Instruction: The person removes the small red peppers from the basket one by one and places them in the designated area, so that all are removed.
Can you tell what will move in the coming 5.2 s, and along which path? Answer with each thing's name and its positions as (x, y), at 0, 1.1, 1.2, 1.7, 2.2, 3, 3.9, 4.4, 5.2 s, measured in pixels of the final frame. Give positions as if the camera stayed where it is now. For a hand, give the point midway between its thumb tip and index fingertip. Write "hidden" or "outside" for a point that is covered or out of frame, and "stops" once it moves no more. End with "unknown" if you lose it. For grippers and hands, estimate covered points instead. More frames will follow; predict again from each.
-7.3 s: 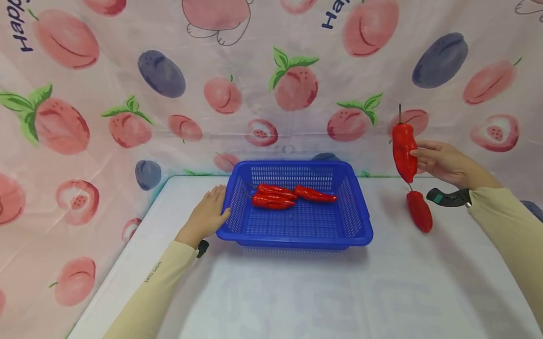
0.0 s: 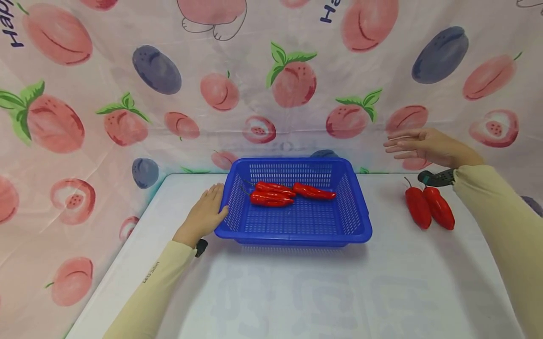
slender red pepper: (313, 192) (313, 192) (313, 192) (313, 192) (313, 192) (313, 192) (311, 196) (311, 198) (302, 204)
right hand: (391, 141) (330, 155) (327, 157) (316, 168) (312, 177) (312, 180) (314, 187) (314, 194) (304, 200)

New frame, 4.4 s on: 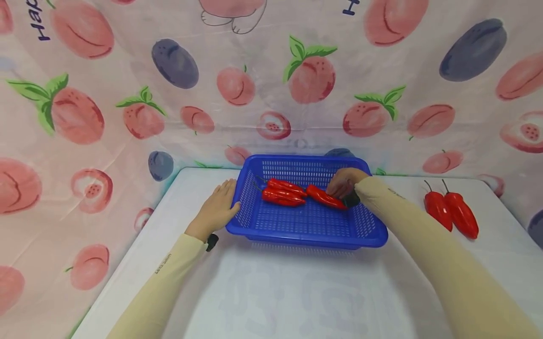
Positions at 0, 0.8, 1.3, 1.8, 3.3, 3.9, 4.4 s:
slender red pepper: (325, 198) (315, 203) (312, 203) (312, 202) (313, 198) (311, 198) (310, 192)
right hand: (328, 193) (317, 199) (314, 199) (313, 199) (316, 199) (314, 196) (311, 188)

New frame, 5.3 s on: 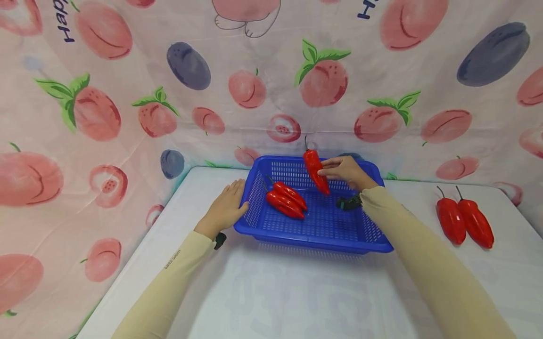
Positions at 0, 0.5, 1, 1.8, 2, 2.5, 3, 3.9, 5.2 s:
slender red pepper: (316, 172) (323, 159) (328, 153) (365, 146) (380, 146) (407, 151) (431, 163) (432, 194) (402, 211)
right hand: (320, 168) (327, 156) (334, 150) (371, 141) (385, 140) (412, 144) (435, 158) (438, 190) (410, 208)

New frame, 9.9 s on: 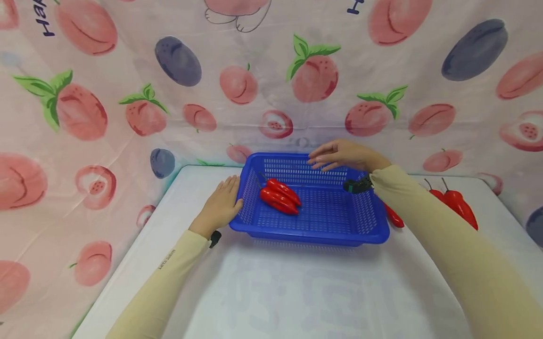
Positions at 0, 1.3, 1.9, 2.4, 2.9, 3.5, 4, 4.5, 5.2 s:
right hand: (314, 160) (289, 176) (286, 184) (285, 187) (286, 190) (285, 191) (285, 192) (286, 190) (287, 187)

